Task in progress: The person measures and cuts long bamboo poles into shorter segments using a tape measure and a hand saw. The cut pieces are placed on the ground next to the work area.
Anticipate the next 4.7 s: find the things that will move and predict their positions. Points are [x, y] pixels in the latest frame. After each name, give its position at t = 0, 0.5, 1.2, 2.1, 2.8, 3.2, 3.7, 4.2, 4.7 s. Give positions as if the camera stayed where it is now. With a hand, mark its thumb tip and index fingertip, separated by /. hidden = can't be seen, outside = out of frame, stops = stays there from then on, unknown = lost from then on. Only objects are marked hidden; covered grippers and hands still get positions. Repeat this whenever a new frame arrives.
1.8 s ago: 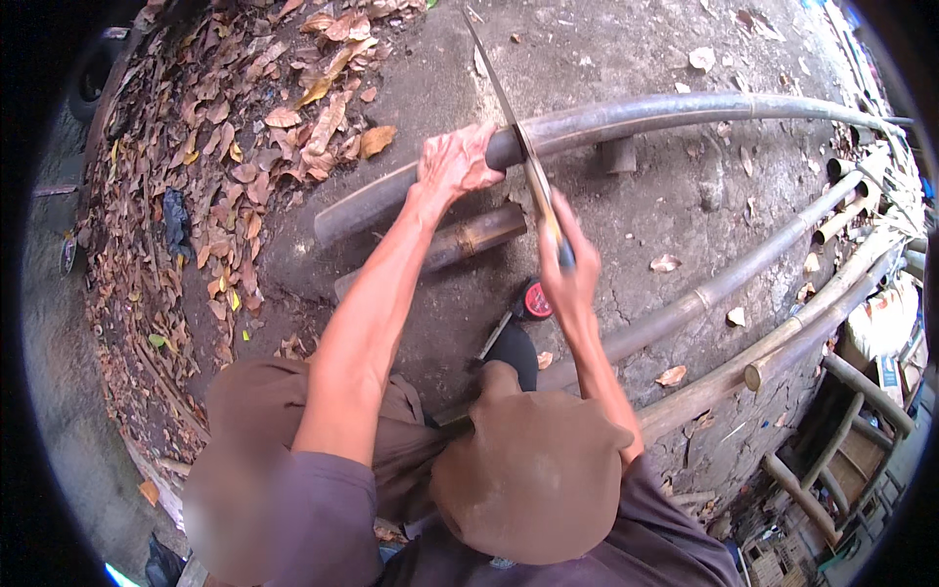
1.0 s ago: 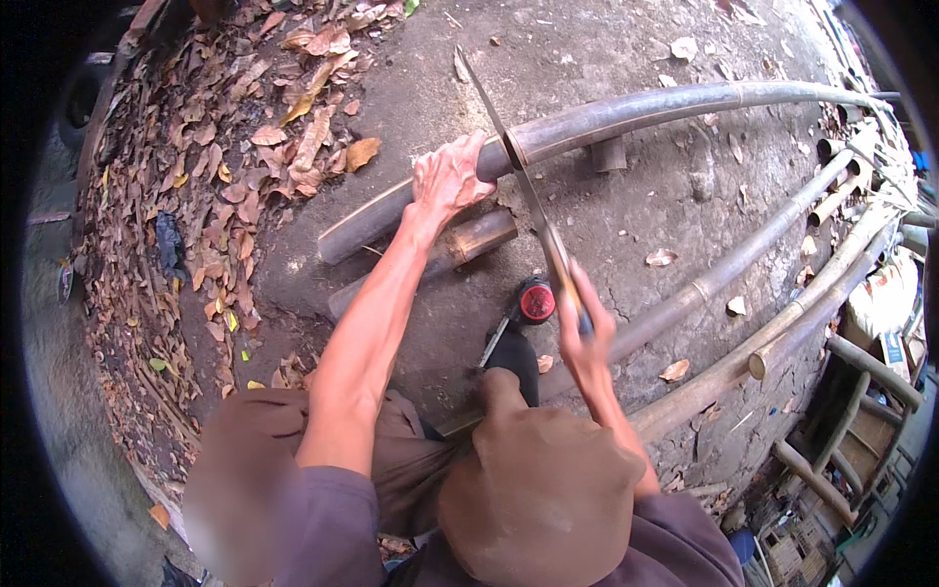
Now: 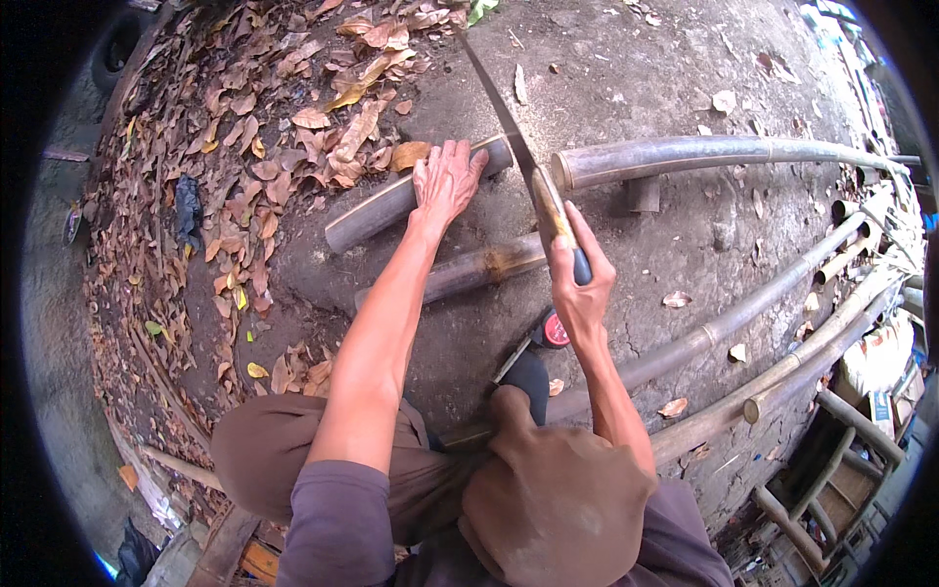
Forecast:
hand saw: [531, 170] [531, 232] [737, 305] [670, 291] stops
red and black tape measure: [553, 330] [553, 330] [553, 330] [553, 330] [552, 326] [576, 346] [455, 261] [532, 201] [609, 166]
long dark bamboo pole: [697, 151] [697, 151] [697, 151] [678, 142] [615, 137] [622, 141] stops
short dark bamboo segment with a pale stripe: [411, 195] [411, 201] [432, 273] stops
stubby bamboo support block: [641, 192] [641, 192] [641, 192] [640, 178] [627, 141] stops
left hand: [483, 157]/[466, 151] [480, 160]/[464, 156] [554, 211]/[529, 171] [392, 228]/[402, 164] [356, 228]/[348, 175] [413, 296]/[409, 271] [422, 244]/[443, 256] [355, 214]/[369, 218] [371, 205]/[378, 212]
right hand: [559, 241]/[571, 206] [555, 303]/[565, 267] [722, 385]/[740, 366] [616, 185]/[651, 178] [538, 348]/[574, 290] [564, 355]/[579, 319] [456, 270]/[494, 245] [523, 212]/[556, 185] [589, 180]/[612, 158]

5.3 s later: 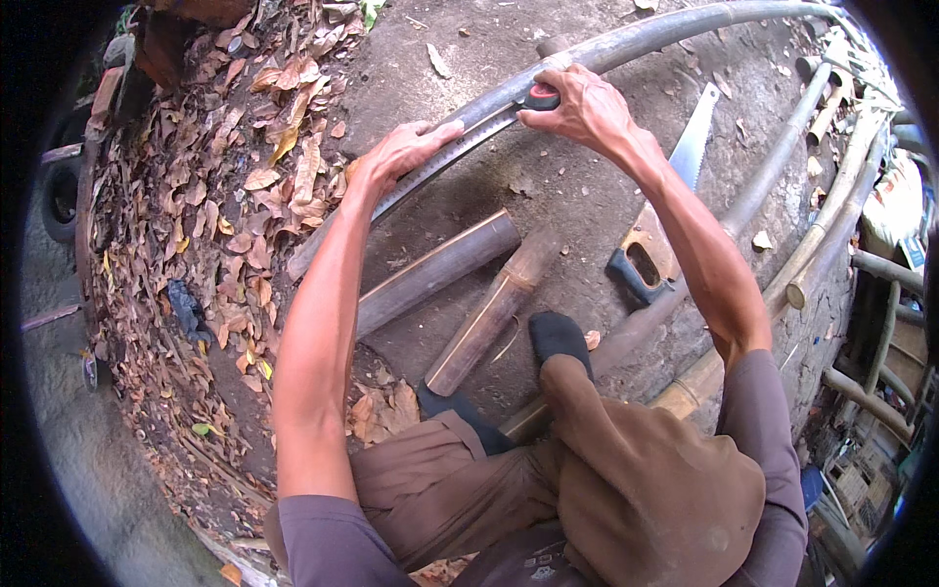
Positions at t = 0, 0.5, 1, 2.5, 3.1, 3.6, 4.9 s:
hand saw: [668, 205] [668, 205] [668, 205] [501, 120] [516, 134] [575, 252] [571, 237]
red and black tape measure: [541, 95] [546, 97] [579, 281] [583, 291] stops
long dark bamboo pole: [565, 65] [564, 65] [571, 67] [575, 73] [585, 71] [569, 74] [568, 72]
left hand: [462, 129]/[437, 136] [471, 132]/[441, 139] [463, 133]/[425, 127] [480, 130]/[438, 142] [481, 135]/[439, 143] [467, 167]/[433, 140] [472, 163]/[445, 130]
right hand: [525, 116]/[543, 89] [529, 122]/[547, 91] [567, 303]/[571, 263] [552, 187]/[554, 149] [567, 221]/[568, 175] [638, 348]/[637, 302] [634, 316]/[629, 273]

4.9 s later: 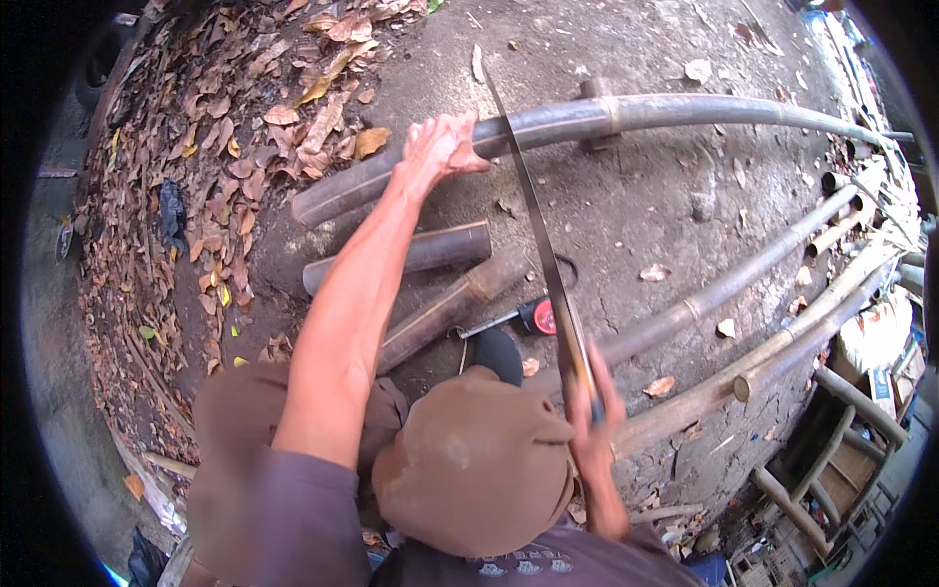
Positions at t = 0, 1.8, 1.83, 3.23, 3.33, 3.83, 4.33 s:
hand saw: [549, 264] [546, 204] [553, 234] [552, 224] [560, 288] stops
right hand: [580, 356]/[590, 315] [577, 285]/[591, 245] [582, 329]/[595, 287] [572, 323]/[585, 284] [580, 383]/[590, 344] [583, 380]/[593, 343] [582, 392]/[596, 355]

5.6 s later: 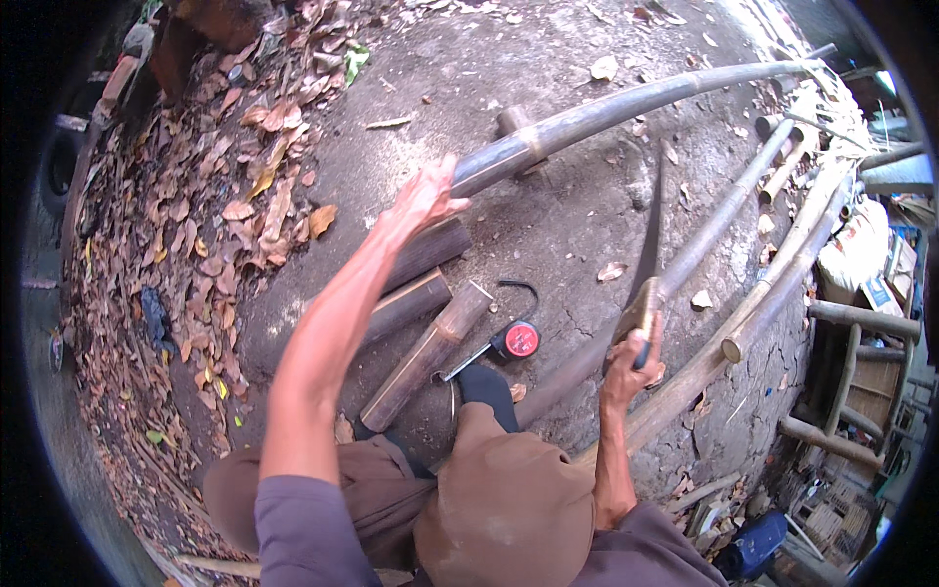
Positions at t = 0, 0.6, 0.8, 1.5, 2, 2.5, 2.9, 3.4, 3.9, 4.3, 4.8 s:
hand saw: [647, 264] [583, 258] stops
red and black tape measure: [518, 340] [510, 339] [512, 337] [424, 309] [377, 263] [463, 190] [509, 168] [471, 205] [426, 213] [479, 169] [480, 170]
long dark bamboo pole: [624, 106] [523, 121] [509, 141] [481, 159] stops
left hand: [467, 206]/[445, 174] [272, 309]/[264, 268] [269, 329]/[260, 288] [390, 312]/[400, 294] [268, 304]/[291, 308] [298, 310]/[319, 318] [293, 259]/[290, 266] [270, 295]/[258, 277] [269, 323]/[253, 311] [258, 308]/[249, 294] [366, 212]/[357, 211]
right hand: [632, 331]/[654, 311] [501, 354]/[511, 308] [506, 360]/[502, 317] [421, 323]/[430, 285] [373, 284]/[393, 238] [452, 212]/[467, 175] [498, 184]/[510, 159] [462, 211]/[476, 186] [418, 223]/[434, 194] [465, 182]/[480, 157] [463, 181]/[478, 159]

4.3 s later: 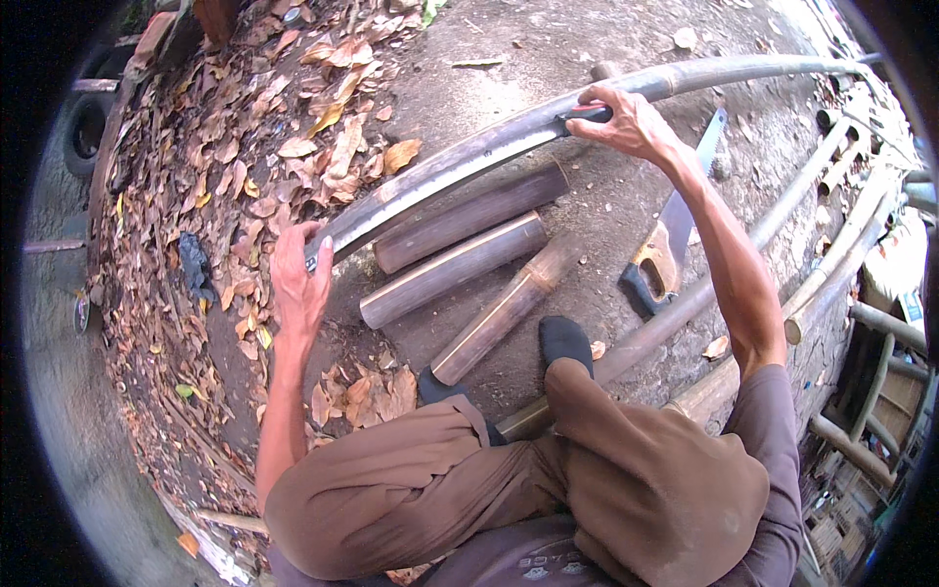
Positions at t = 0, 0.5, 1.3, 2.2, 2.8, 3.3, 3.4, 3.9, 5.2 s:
hand saw: [672, 227] [672, 227] [672, 227] [672, 227] [685, 218] [762, 188] [707, 145] [561, 118] [563, 127]
red and black tape measure: [587, 114] [585, 117] [585, 122] [572, 280] stops
long dark bamboo pole: [565, 109] [564, 110] [569, 109] [605, 108] [629, 102] [614, 93] [623, 94] [616, 96] [626, 92]
left hand: [329, 242]/[318, 226] [462, 145]/[445, 147] [486, 147]/[468, 154] [492, 157]/[455, 152] [507, 150]/[473, 156] [526, 130]/[489, 131] [534, 130]/[494, 128] [526, 132]/[482, 139] [517, 161]/[485, 137]
right hand: [574, 125]/[583, 105] [570, 125]/[580, 106] [567, 131]/[577, 113] [607, 272]/[618, 249] [627, 303]/[658, 257] [729, 320]/[768, 275] [707, 275]/[734, 228] [592, 189]/[597, 156] [592, 208]/[599, 168]

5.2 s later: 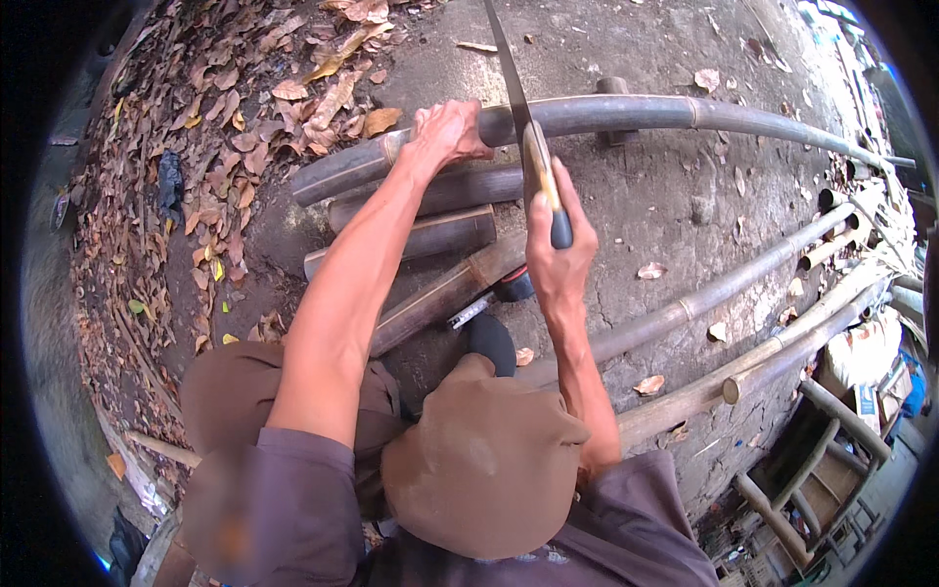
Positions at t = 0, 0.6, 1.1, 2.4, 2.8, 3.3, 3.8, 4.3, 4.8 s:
hand saw: [527, 132] [531, 234] [555, 260] [568, 143] [573, 103] [578, 109] [574, 115] [559, 120] [560, 128]
long dark bamboo pole: [624, 113] [605, 108] [614, 110] [641, 117] [650, 118] [653, 117] [648, 116] [640, 113] [639, 111]
left hand: [488, 155]/[463, 124] [477, 164]/[461, 126] [482, 153]/[465, 120] [513, 150]/[500, 117] [526, 152]/[515, 117] stops
right hand: [540, 218]/[560, 180] [567, 356]/[584, 309] [583, 380]/[594, 342] [585, 240]/[594, 207] [586, 186]/[597, 156] [582, 188]/[591, 161] [579, 206]/[589, 175] [586, 229]/[598, 199] [583, 235]/[594, 205]

